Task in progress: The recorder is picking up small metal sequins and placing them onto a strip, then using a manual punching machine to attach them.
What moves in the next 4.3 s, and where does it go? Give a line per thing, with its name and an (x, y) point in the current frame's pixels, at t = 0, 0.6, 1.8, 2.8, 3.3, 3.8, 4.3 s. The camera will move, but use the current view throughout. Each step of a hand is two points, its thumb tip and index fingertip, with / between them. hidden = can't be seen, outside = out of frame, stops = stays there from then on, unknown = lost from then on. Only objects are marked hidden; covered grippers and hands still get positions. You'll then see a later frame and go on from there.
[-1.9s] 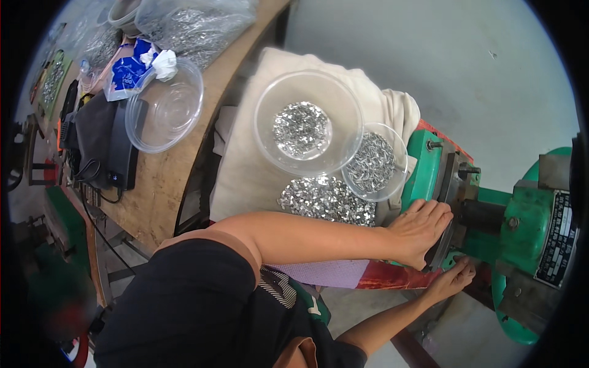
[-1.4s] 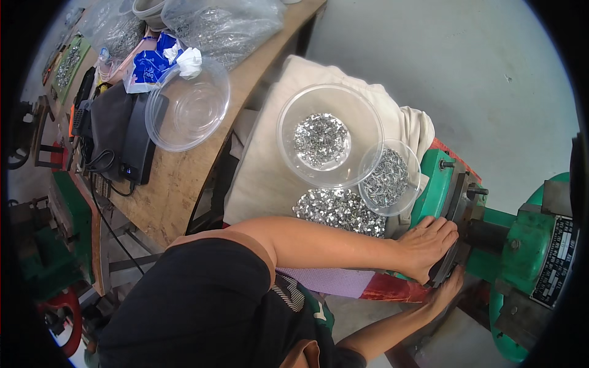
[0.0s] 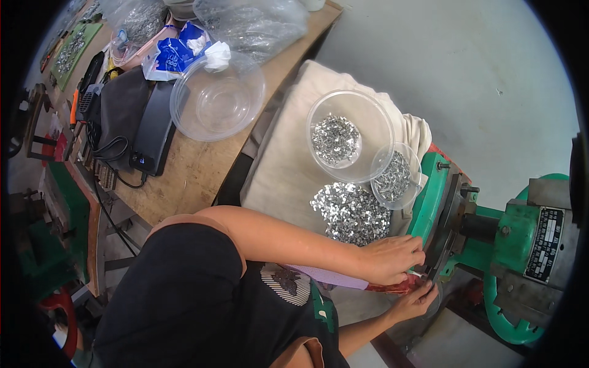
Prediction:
perforated dark metal jig strip: (427, 265) (413, 239) (377, 115) (304, 253) (299, 248) stops
plain dark metal cover strip: (432, 269) (417, 246) (381, 171) (361, 268) stops
left hand: (400, 277)/(415, 262) (412, 233)/(406, 231) (356, 118)/(367, 103) (289, 254)/(286, 243) (290, 224)/(294, 212) (304, 210)/(307, 200) (295, 219)/(294, 213)
right hand: (430, 283)/(431, 280) (418, 260)/(423, 244) (392, 184)/(399, 178) (371, 270)/(379, 269) (314, 218)/(320, 215) (313, 233)/(318, 230) (299, 255)/(303, 250)

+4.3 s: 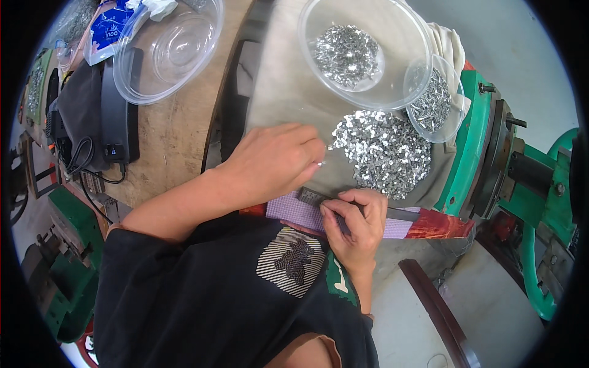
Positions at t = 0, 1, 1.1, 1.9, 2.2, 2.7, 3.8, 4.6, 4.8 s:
left hand: (313, 166)/(310, 158) (299, 169)/(307, 166) (299, 168)/(303, 165) (298, 171)/(293, 166) (299, 172)/(293, 165) (305, 196)/(304, 188) (300, 208)/(301, 192) (303, 207)/(307, 195) unknown
right hand: (324, 209)/(329, 204) (332, 170)/(335, 162) (331, 193)/(336, 188) (320, 201)/(325, 193) (331, 175)/(337, 165) (330, 165)/(334, 155) (325, 197)/(325, 187) (334, 187)/(336, 179) (333, 191)/(339, 185)

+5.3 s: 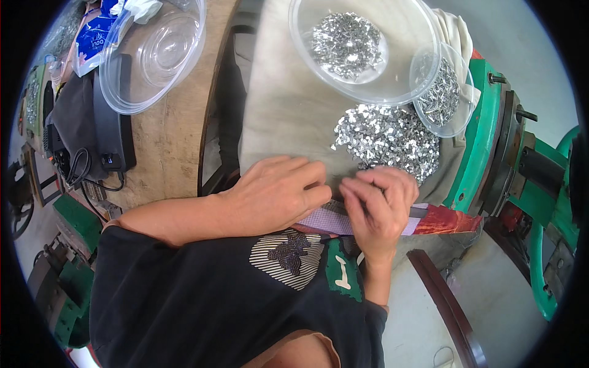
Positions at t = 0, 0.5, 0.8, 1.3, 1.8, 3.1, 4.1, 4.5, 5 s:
left hand: (313, 208)/(312, 199) (310, 210)/(314, 194) (307, 211)/(313, 193) (315, 163)/(316, 155) (339, 165)/(339, 159) (324, 149)/(327, 137) (309, 171)/(309, 167) (300, 167)/(302, 163) (311, 200)/(313, 196)
right hand: (341, 191)/(348, 183) (339, 155)/(348, 153) (349, 178)/(357, 174) (356, 185)/(363, 178) (350, 181)/(357, 174) (350, 184)/(356, 180) (340, 215)/(347, 211) (343, 181)/(350, 177) (341, 172)/(345, 170)

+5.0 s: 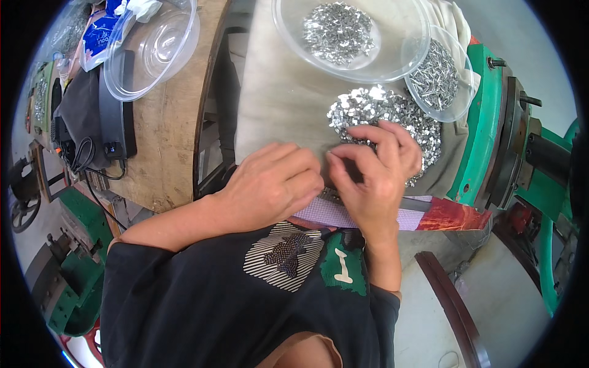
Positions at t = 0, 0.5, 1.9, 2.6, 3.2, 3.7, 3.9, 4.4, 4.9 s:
left hand: (308, 191)/(309, 185) (317, 202)/(322, 194) (324, 203)/(325, 195) (295, 196)/(298, 178) (283, 189)/(283, 179) (293, 195)/(294, 181) (305, 198)/(310, 181) (306, 200)/(313, 184) (309, 195)/(313, 188)
right hand: (338, 162)/(342, 159) (348, 208)/(353, 205) (356, 198)/(360, 191) (353, 175)/(356, 169) (353, 180)/(356, 176) (347, 203)/(353, 197) (358, 180)/(362, 173) (352, 169)/(356, 165) (343, 201)/(349, 197)

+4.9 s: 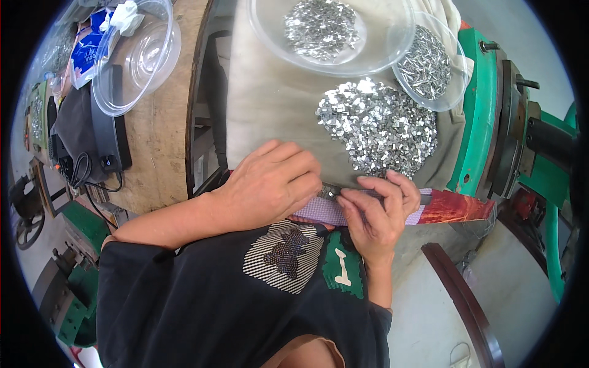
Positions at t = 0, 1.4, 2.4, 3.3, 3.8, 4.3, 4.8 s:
perforated dark metal jig strip: (326, 192) (326, 192) (326, 192) (326, 192) (326, 192) (323, 190) (310, 187)
left hand: (305, 195)/(307, 187) (309, 201)/(312, 184) (304, 175)/(306, 170) (309, 163)/(302, 157) (312, 197)/(312, 189) (307, 200)/(308, 183) (284, 195)/(289, 177)
right hand: (340, 199)/(346, 194) (351, 201)/(357, 202) (346, 205)/(348, 203) (335, 202)/(335, 199) (348, 207)/(351, 200) (337, 207)/(332, 198) (332, 203)/(323, 194)

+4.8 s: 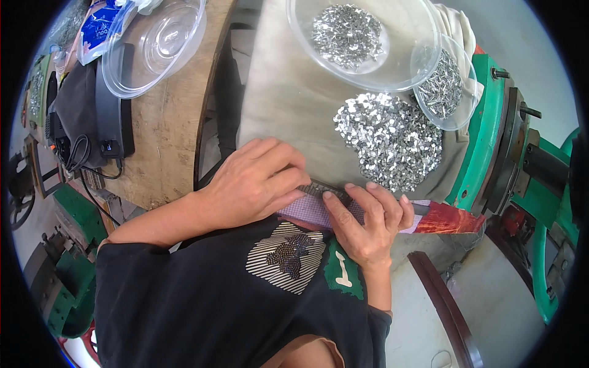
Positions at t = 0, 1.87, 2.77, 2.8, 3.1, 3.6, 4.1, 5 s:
perforated dark metal jig strip: (319, 190) (329, 178) (330, 176) (331, 176) (326, 180) stops
left hand: (291, 196)/(299, 179) (284, 175)/(292, 161) (284, 173)/(291, 155) (284, 173)/(291, 155) (280, 179)/(288, 160) (279, 179)/(286, 161) stops
right hand: (337, 207)/(329, 197) (348, 195)/(357, 185) (346, 197)/(363, 186) (346, 197)/(363, 186) (344, 203)/(360, 191) (346, 207)/(356, 201) (356, 183)/(361, 180) (360, 201)/(366, 198)

